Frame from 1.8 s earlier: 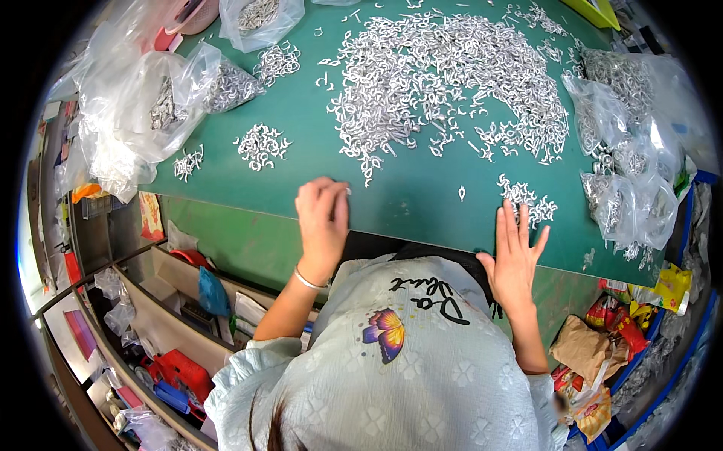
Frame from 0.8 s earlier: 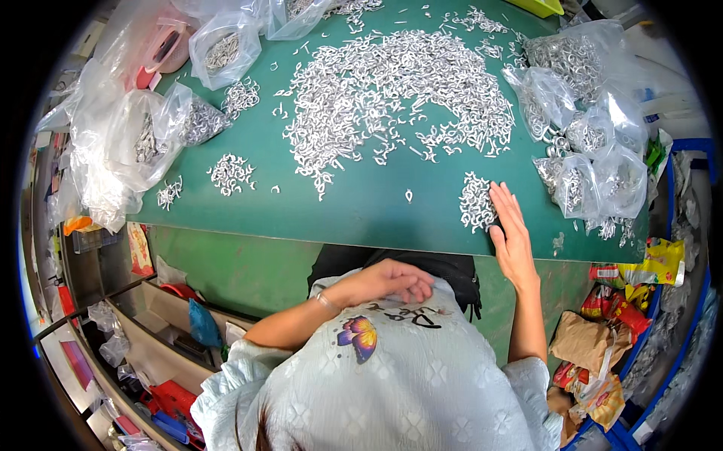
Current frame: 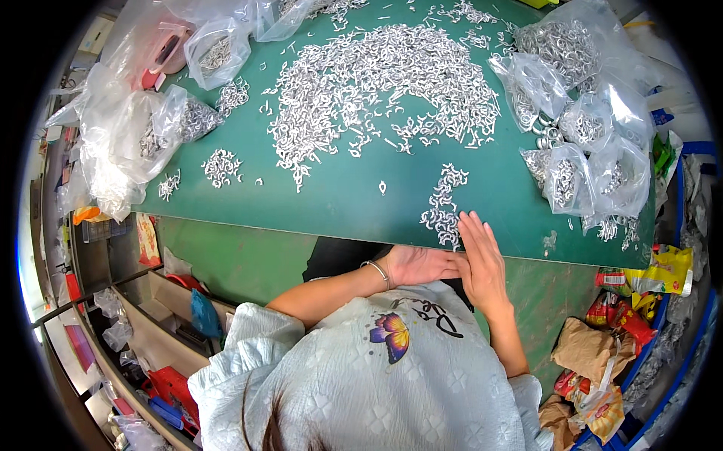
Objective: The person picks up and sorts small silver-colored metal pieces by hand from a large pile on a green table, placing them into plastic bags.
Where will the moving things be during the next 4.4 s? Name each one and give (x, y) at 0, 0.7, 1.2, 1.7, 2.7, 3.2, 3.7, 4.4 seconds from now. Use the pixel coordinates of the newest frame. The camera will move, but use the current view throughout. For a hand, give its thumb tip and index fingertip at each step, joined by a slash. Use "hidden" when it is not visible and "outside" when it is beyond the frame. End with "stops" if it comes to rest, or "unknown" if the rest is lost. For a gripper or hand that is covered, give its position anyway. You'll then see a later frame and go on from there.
single C-shaped silver metal piece: hidden hidden (461, 226) (455, 225) (470, 216) (311, 190) hidden hidden
left hand: (436, 219)/(472, 231) (434, 220)/(461, 224) (438, 218)/(468, 225) (437, 218)/(467, 226) (443, 218)/(475, 230) (450, 221)/(475, 236) (459, 229)/(488, 246) (436, 221)/(466, 236)
right hand: (459, 255)/(462, 222) (453, 243)/(455, 223) (464, 234)/(468, 226) (458, 232)/(461, 224) (473, 220)/(473, 216) (320, 190)/(316, 185) (380, 166)/(369, 157) (434, 280)/(433, 253)

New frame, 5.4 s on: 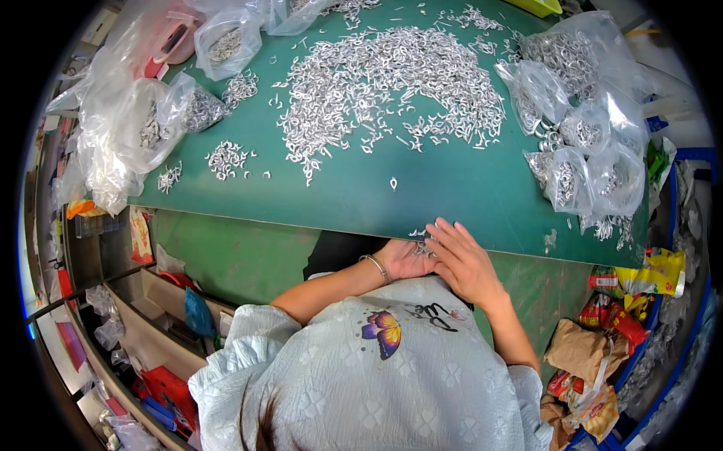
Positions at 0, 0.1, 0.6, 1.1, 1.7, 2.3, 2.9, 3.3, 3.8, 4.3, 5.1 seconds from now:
small batch of curved silver metal pieces: (421, 245) (419, 245) (417, 249) (425, 268) (562, 168) hidden hidden hidden hidden hidden hidden
small batch of C-shaped silver metal pieces: (227, 160) (227, 160) (227, 160) (227, 160) (227, 160) (227, 160) (234, 158) (258, 166) (249, 176) (241, 180) (248, 186)
left hand: (424, 218)/(453, 226) (429, 219)/(455, 231) (428, 220)/(456, 235) (442, 251)/(453, 263) (569, 154)/(572, 162) (546, 214)/(550, 207) (226, 167)/(214, 154) (248, 161)/(250, 141) (227, 198)/(209, 184) (221, 219)/(213, 214) (226, 222)/(214, 217)
right hand: (437, 270)/(429, 241) (436, 280)/(427, 252) (423, 280)/(416, 256) (494, 257)/(491, 250) (575, 187)/(582, 178) (577, 188)/(589, 182) (318, 213)/(307, 185) (260, 179)/(259, 151) (256, 156)/(253, 134) (248, 182)/(242, 161) (268, 208)/(259, 174)

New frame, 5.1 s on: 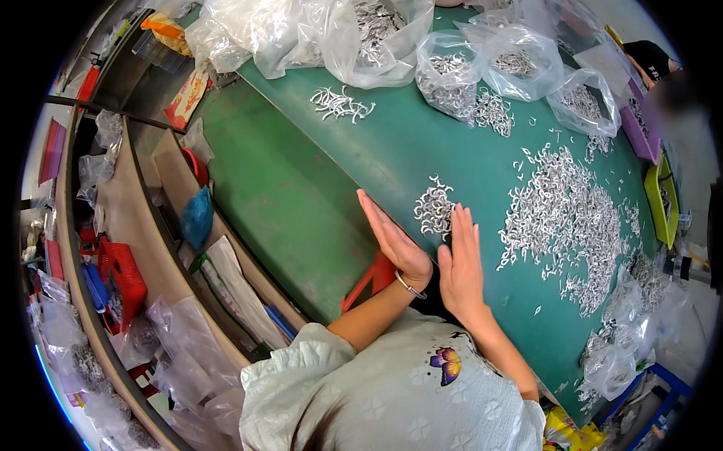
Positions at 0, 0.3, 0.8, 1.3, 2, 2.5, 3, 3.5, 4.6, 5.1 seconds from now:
small batch of C-shaped silver metal pieces: (435, 209) (424, 210) (407, 224) (381, 219) (361, 200) (358, 204) hidden hidden (434, 327) (420, 327)
left hand: (384, 221)/(361, 195) (383, 224)/(362, 196) (378, 221)/(367, 193) (382, 224)/(371, 199) (368, 209)/(374, 186) (350, 212)/(353, 190) (350, 234)/(363, 216) (413, 235)/(436, 226) (458, 311)/(444, 324) (440, 304)/(427, 319)
right hand: (440, 248)/(456, 211) (409, 269)/(421, 228) (424, 210)/(424, 180) (387, 243)/(378, 215) (365, 223)/(352, 206) (355, 226)/(335, 216) (352, 261)/(340, 250) (424, 245)/(419, 224) (464, 356)/(492, 338) (472, 339)/(480, 327)

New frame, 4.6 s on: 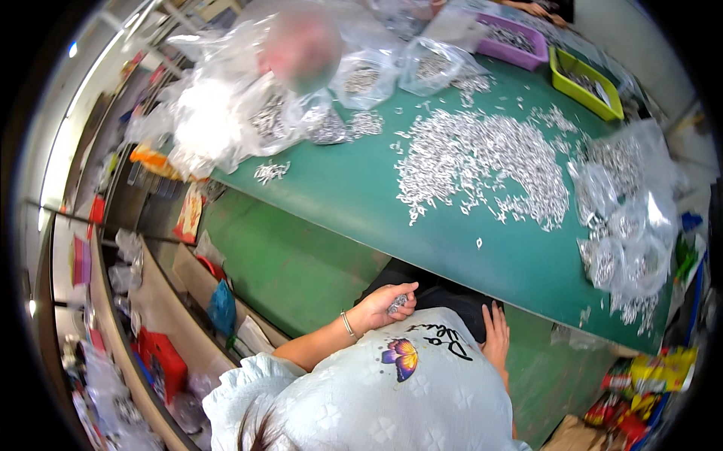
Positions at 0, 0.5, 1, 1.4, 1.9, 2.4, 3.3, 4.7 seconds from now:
small batch of C-shaped silver metal pieces: (398, 303) (379, 303) (343, 247) (291, 111) (315, 113) hidden hidden hidden
left hand: (416, 283)/(407, 298) (388, 278)/(382, 295) (344, 218)/(342, 233) (289, 98)/(294, 99) (325, 98)/(319, 108) (312, 95)/(309, 106) (434, 223)/(422, 175) (427, 222)/(443, 201)
right hand: (470, 337)/(485, 304) (465, 315)/(461, 297) (480, 339)/(478, 316) (490, 333)/(492, 311) (525, 294)/(519, 286) (512, 274)/(510, 267) (469, 267)/(482, 234) (490, 228)/(493, 209)

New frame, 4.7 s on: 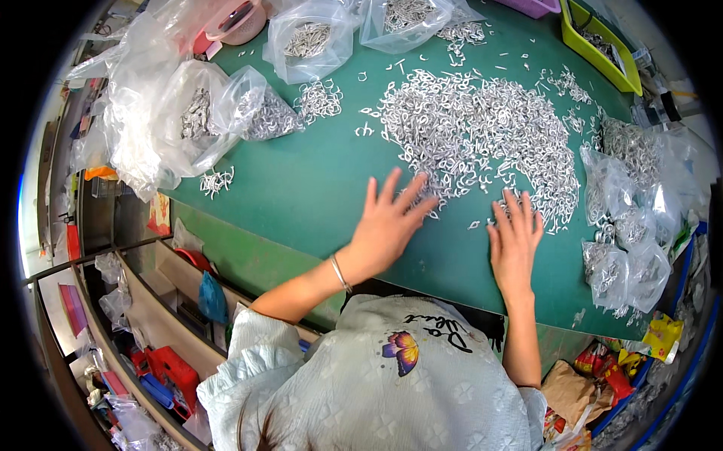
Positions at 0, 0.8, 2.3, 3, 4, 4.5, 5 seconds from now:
handful of silver metal pieces: hidden (505, 209) (488, 164) (433, 140) (492, 168) (481, 159) (523, 174)
left hand: (412, 221)/(431, 196) (408, 175)/(413, 162) (388, 136)/(390, 124) (385, 143)/(394, 139) (405, 166)/(413, 155) (402, 164)/(400, 154) (401, 155)/(395, 146)
right hand: (488, 227)/(492, 204) (493, 202)/(495, 190) (495, 146)/(485, 145) (427, 143)/(431, 134) (479, 172)/(484, 168) (468, 161)/(483, 157) (529, 162)/(528, 167)

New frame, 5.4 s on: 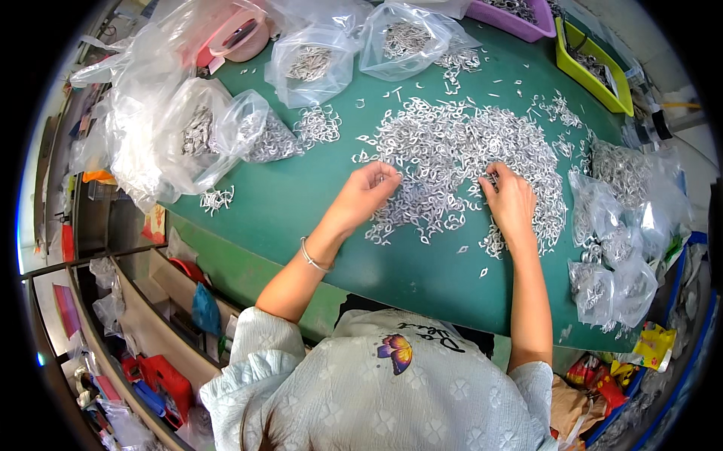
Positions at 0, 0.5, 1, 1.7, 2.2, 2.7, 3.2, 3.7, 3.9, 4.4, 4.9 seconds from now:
handful of silver metal pieces: (493, 178) (490, 175) (462, 243) (450, 244) (455, 244) (459, 245) (438, 239) (445, 244) (445, 239) (447, 240) (441, 276)
left hand: (398, 180)/(397, 183) (407, 204)/(420, 195) (446, 219)/(466, 231) (466, 230)/(477, 229) (483, 248)/(480, 238) (473, 226)/(484, 229) (454, 218)/(467, 211) (460, 225)/(473, 223) (458, 217)/(471, 214) (462, 214)/(475, 216) (456, 260)/(471, 257)
right hand: (484, 180)/(492, 172) (488, 174)/(488, 172) (459, 249)/(453, 234) (500, 220)/(502, 213) (515, 238)/(515, 229) (498, 193)/(496, 183) (481, 201)/(480, 188) (478, 157)/(482, 151) (496, 170)/(498, 168) (480, 151)/(486, 136) (454, 229)/(456, 197)

